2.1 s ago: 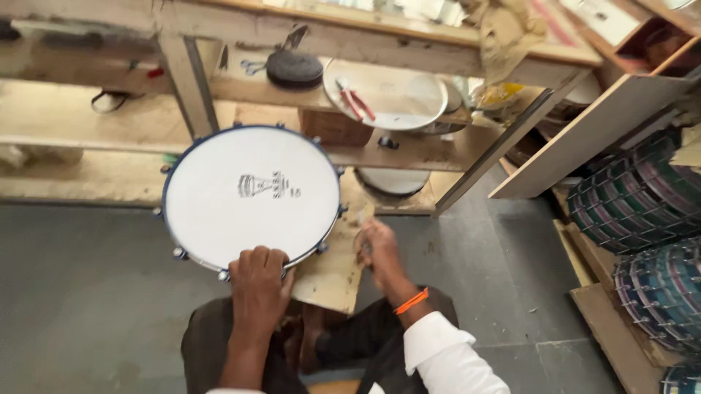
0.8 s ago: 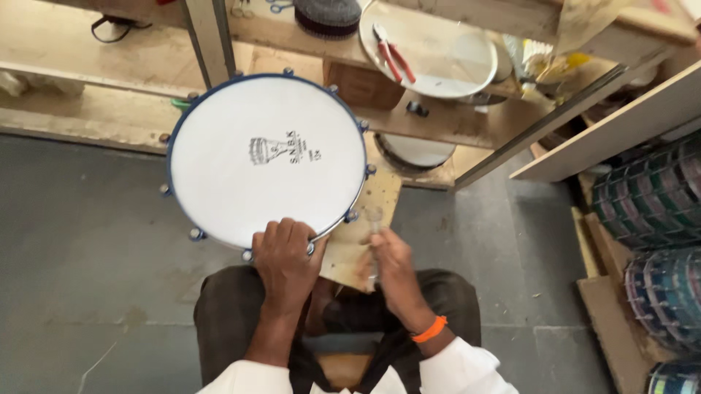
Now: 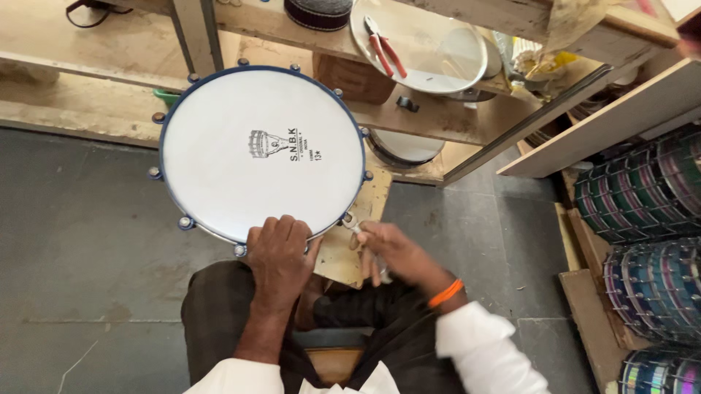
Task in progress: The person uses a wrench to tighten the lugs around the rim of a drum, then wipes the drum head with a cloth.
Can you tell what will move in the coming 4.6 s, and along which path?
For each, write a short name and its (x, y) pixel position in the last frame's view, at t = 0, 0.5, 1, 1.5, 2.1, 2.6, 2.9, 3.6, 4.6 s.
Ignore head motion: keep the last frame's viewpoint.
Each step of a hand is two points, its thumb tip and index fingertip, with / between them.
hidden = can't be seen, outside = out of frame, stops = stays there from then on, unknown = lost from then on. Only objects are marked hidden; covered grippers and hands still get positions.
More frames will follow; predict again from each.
silver open-ended wrench: (367, 245) (385, 242) (371, 242) (345, 253) (398, 207) (386, 240) (380, 237) (349, 244) (375, 226)
right hand: (358, 234)/(354, 249) (386, 225)/(370, 235) (365, 231)/(358, 247) (351, 235)/(336, 244) (400, 196)/(386, 193) (388, 236)/(378, 239) (379, 232)/(371, 242) (350, 234)/(340, 241) (372, 222)/(369, 230)

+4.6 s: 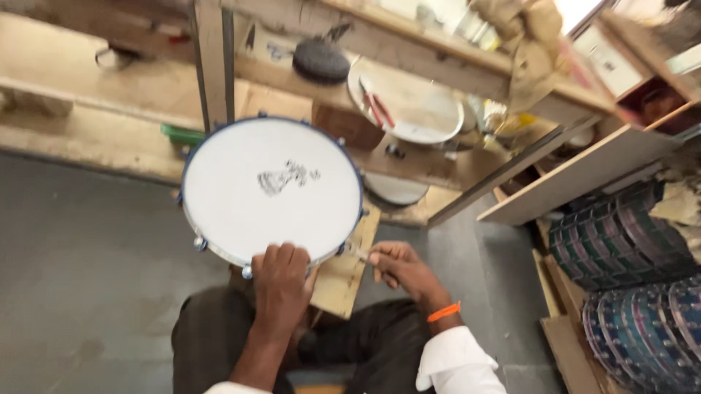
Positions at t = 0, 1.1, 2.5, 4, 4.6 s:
silver open-ended wrench: (372, 259) (376, 269) (358, 277) (347, 279) (372, 269)
right hand: (370, 255)/(366, 264) (375, 264)/(366, 276) (362, 266)/(348, 273) (352, 266)/(338, 269) (370, 263)/(364, 277)

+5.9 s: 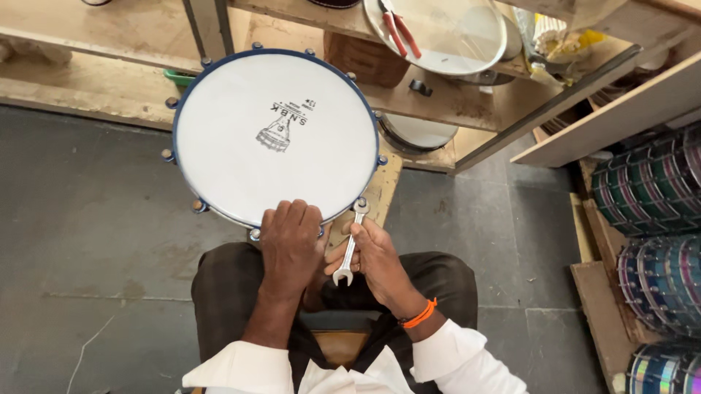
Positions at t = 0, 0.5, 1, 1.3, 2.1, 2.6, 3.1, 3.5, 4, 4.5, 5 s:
silver open-ended wrench: (352, 242) (378, 235) (371, 246) (372, 223) (381, 230) (367, 236) (383, 231) (384, 223) (362, 248) (378, 228) (379, 220)
left hand: (323, 226)/(316, 225) (328, 223)/(316, 221) (327, 226)/(317, 224) (332, 223)/(320, 217) (315, 221)/(297, 219) (321, 219)/(300, 222) (321, 219)/(302, 220) stops
right hand: (357, 222)/(345, 231) (376, 222)/(369, 238) (359, 235)/(356, 249) (371, 208)/(357, 221) (384, 226)/(377, 236) (357, 232)/(348, 246) (388, 219)/(371, 233) (379, 211)/(373, 229) (367, 224)/(352, 233) (376, 218)/(367, 235) (374, 213)/(368, 231)

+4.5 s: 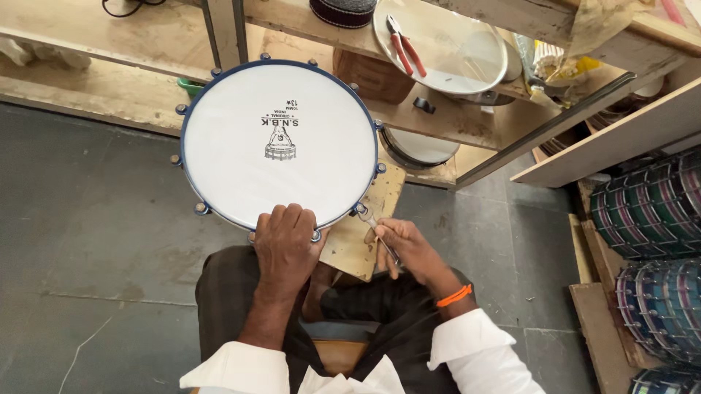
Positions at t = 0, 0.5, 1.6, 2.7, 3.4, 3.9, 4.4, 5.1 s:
white drum with blue rim: (278, 147) (282, 144) (294, 139) (284, 138) (279, 145) (282, 137) stops
silver open-ended wrench: (380, 235) (381, 227) (401, 186) (387, 212) (389, 222) (390, 222) (389, 209) (388, 225)
left hand: (327, 226)/(310, 225) (322, 226)/(311, 225) (338, 219)/(322, 213) (338, 219)/(322, 210) (338, 216)/(322, 211) (339, 215)/(324, 207) (339, 217)/(324, 208) (343, 208)/(326, 206)
right hand: (377, 225)/(369, 242) (376, 221)/(371, 239) (400, 179)/(386, 190) (390, 213)/(387, 224) (392, 212)/(374, 220) (386, 213)/(377, 229) (384, 204)/(393, 221) (391, 212)/(376, 222)

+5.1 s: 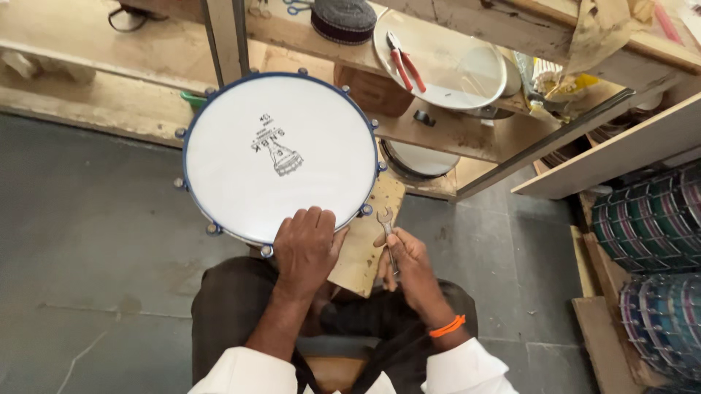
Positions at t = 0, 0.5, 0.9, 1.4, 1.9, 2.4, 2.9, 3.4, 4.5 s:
silver open-ended wrench: (391, 245) (393, 230) (367, 244) (404, 211) (392, 250) (378, 240) (384, 254) (385, 232) (399, 249)
left hand: (346, 228)/(328, 226) (346, 234)/(333, 229) (342, 226)/(334, 226) (329, 240)/(309, 229) (329, 238)/(312, 232) (333, 237)/(318, 231) (339, 227)/(326, 223) (336, 238)/(323, 234) (343, 234)/(329, 233)
right hand: (394, 231)/(378, 242) (390, 224)/(386, 237) (369, 235)/(358, 243) (403, 206)/(389, 209) (389, 243)/(381, 255) (373, 233)/(366, 247) (387, 236)/(370, 246) (381, 224)/(371, 241) (397, 236)/(387, 252)

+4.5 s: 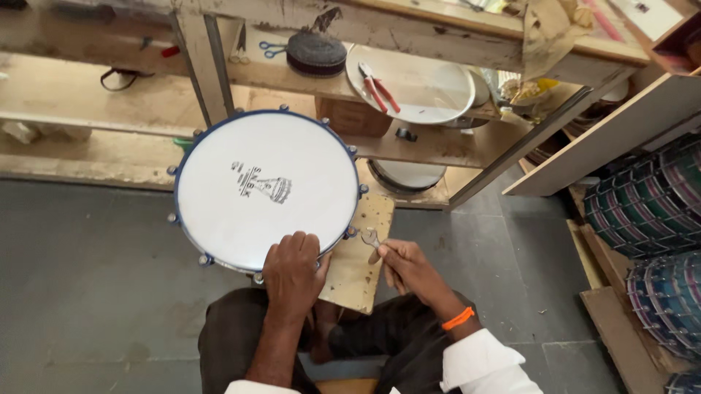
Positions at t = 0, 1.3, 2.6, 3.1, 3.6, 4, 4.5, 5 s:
white drum with blue rim: (267, 192) (266, 182) (267, 186) (268, 187) (257, 182) (266, 186) (270, 191) (268, 191)
silver open-ended wrench: (386, 258) (372, 225) (372, 256) (356, 272) (371, 256) (377, 274) (376, 271) (354, 277)
left hand: (329, 250)/(314, 251) (333, 256)/(317, 241) (328, 253)/(311, 250) (327, 252)/(315, 251) (309, 263)/(290, 249) (322, 254)/(302, 251) (331, 259)/(314, 256) (332, 255)/(318, 253)
right hand: (382, 246)/(375, 263) (369, 217)/(362, 233) (372, 251)/(366, 262) (354, 257)/(342, 266) (372, 237)/(357, 239) (373, 263)/(363, 277) (372, 261)/(366, 278) (351, 262)/(337, 267)

